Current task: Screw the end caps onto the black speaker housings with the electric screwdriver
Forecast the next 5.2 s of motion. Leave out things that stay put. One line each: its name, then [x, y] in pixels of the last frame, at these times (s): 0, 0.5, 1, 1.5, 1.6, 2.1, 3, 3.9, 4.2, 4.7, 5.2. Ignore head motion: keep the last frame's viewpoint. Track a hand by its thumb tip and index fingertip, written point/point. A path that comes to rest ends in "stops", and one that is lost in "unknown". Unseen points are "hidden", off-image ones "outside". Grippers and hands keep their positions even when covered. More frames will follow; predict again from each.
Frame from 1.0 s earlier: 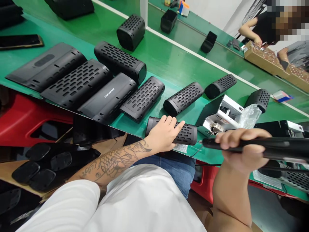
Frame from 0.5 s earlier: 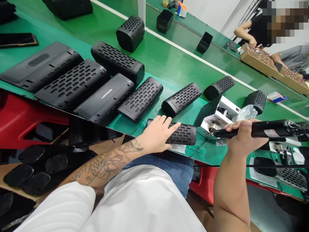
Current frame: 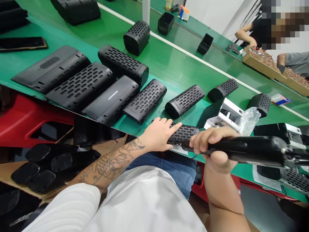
black electric screwdriver: [239, 148] [216, 146] [232, 145] [273, 134] [274, 135] [280, 142] [259, 132] [228, 142] [204, 151] [183, 147] [189, 147]
black perforated speaker housing: [178, 134] [177, 134] [177, 133] [178, 135] [179, 135] [177, 135] [178, 135] [179, 136] [174, 135] [171, 134] [171, 135]
left hand: [171, 145]/[179, 124] [172, 144]/[180, 124] [172, 144]/[180, 124] [179, 141]/[182, 127] [175, 137]/[180, 128] [161, 140]/[164, 125] [162, 144]/[163, 126] [164, 146]/[166, 126] [166, 146]/[167, 126] [167, 146]/[169, 129] [165, 146]/[168, 126]
right hand: [216, 159]/[213, 146] [188, 156]/[193, 144] [208, 146]/[210, 139] [267, 121]/[261, 127] [267, 123]/[262, 129] [289, 142]/[278, 131] [266, 131]/[246, 125] unknown

